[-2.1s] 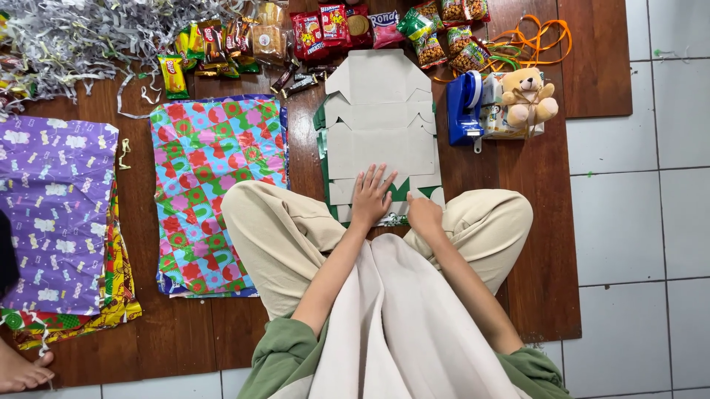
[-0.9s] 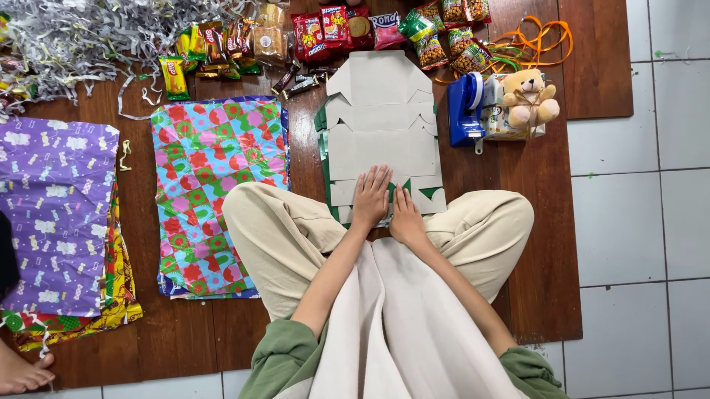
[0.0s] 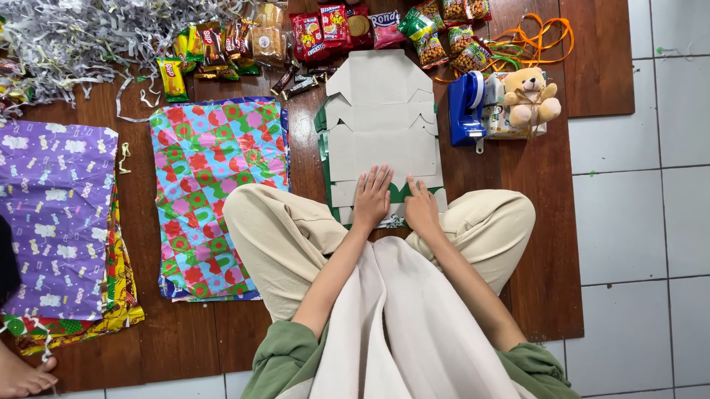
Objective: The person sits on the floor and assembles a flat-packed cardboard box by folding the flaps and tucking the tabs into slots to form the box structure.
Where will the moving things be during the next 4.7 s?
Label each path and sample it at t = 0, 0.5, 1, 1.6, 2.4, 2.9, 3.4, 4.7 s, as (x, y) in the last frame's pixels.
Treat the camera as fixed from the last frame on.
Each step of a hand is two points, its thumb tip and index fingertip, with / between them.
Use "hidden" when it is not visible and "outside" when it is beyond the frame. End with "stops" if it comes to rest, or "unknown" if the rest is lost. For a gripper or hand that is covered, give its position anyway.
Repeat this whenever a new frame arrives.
left hand: (388, 190)/(394, 169) (389, 190)/(394, 168) (388, 189)/(394, 167) (388, 189)/(395, 168) (389, 189)/(395, 168) (389, 189)/(395, 168) (389, 188)/(395, 167) (374, 200)/(364, 197)
right hand: (410, 205)/(407, 203) (410, 205)/(407, 205) (412, 216)/(409, 213) (402, 220)/(401, 198) (408, 210)/(399, 192) (413, 196)/(404, 203) (411, 215)/(408, 210) (422, 183)/(418, 176)

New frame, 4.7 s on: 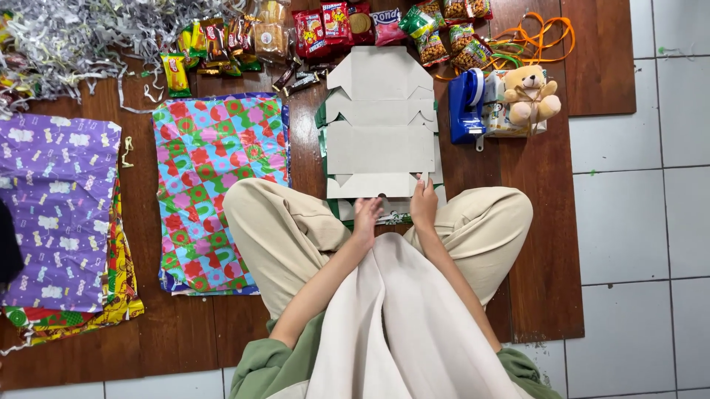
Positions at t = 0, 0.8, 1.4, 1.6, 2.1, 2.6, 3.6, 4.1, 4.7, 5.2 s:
left hand: (373, 198)/(364, 195) (366, 202)/(366, 191) (358, 175)/(353, 142) (355, 174)/(354, 143) (351, 170)/(353, 143) (356, 174)/(354, 143) (356, 173)/(353, 142) (355, 173)/(353, 143) (346, 168)/(353, 143) (352, 175)/(354, 143)
right hand: (421, 181)/(418, 175) (373, 191)/(367, 183) (360, 177)/(365, 184) (359, 177)/(366, 183) (358, 174)/(364, 181) (360, 177)/(362, 180) (354, 190)/(359, 194) (355, 197)/(359, 200) (361, 197)/(352, 176) (365, 204)/(353, 184)

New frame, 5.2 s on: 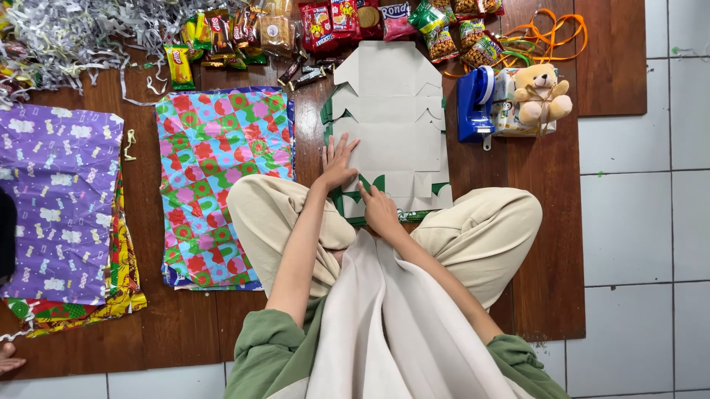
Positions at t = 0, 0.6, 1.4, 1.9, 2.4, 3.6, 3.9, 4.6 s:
left hand: (358, 172)/(359, 139) (362, 174)/(360, 140) (355, 170)/(360, 140) (356, 171)/(361, 139) (363, 174)/(360, 140) (361, 195)/(360, 172) (363, 193)/(363, 171) (406, 202)/(400, 172)
right hand: (371, 202)/(359, 181) (368, 204)/(359, 190) (373, 196)/(359, 184) (371, 196)/(360, 176) (365, 207)/(359, 199) (391, 190)/(379, 175) (398, 185)/(393, 172) (405, 174)/(410, 154)

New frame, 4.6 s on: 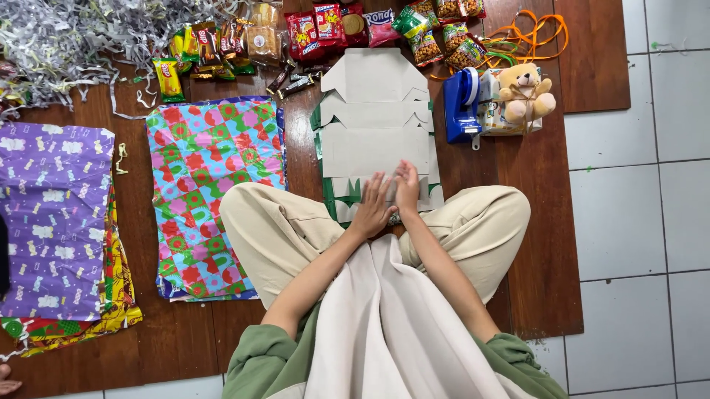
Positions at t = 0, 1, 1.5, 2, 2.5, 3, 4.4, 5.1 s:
left hand: (398, 206)/(391, 177) (388, 205)/(388, 181) (387, 206)/(388, 180) (383, 178)/(382, 162) (387, 170)/(393, 151) (391, 175)/(391, 150) stops
right hand: (397, 179)/(402, 159) (418, 175)/(440, 162) (419, 168)/(432, 166) (404, 163)/(403, 154) (408, 151)/(404, 130) (402, 153)/(402, 131) (409, 185)/(406, 176) (406, 194)/(407, 174)

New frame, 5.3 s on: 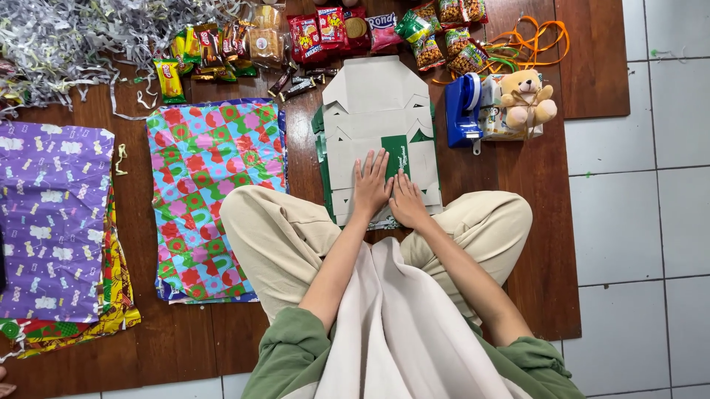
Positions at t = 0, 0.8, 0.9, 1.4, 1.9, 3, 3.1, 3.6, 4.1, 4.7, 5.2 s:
right hand: (392, 200)/(397, 177) (396, 188)/(400, 165) (390, 199)/(402, 178) (386, 154)/(398, 137) (412, 143)/(401, 134) (409, 171)/(415, 187) (413, 177)/(411, 170) (410, 194)/(415, 194) (407, 186)/(410, 184) (413, 190)/(400, 170) (407, 169)/(392, 142)

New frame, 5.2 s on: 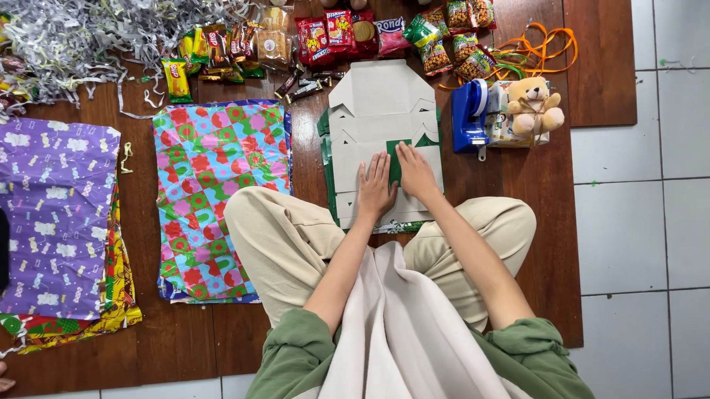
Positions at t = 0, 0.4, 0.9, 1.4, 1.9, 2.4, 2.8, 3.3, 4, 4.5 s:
right hand: (412, 174)/(397, 146) (410, 200)/(396, 176) (398, 164)/(386, 138) (405, 209)/(392, 193) (408, 215)/(400, 186) (408, 173)/(398, 144) (415, 210)/(402, 186) (412, 173)/(406, 144) (412, 165)/(407, 167) (412, 171)/(409, 172)

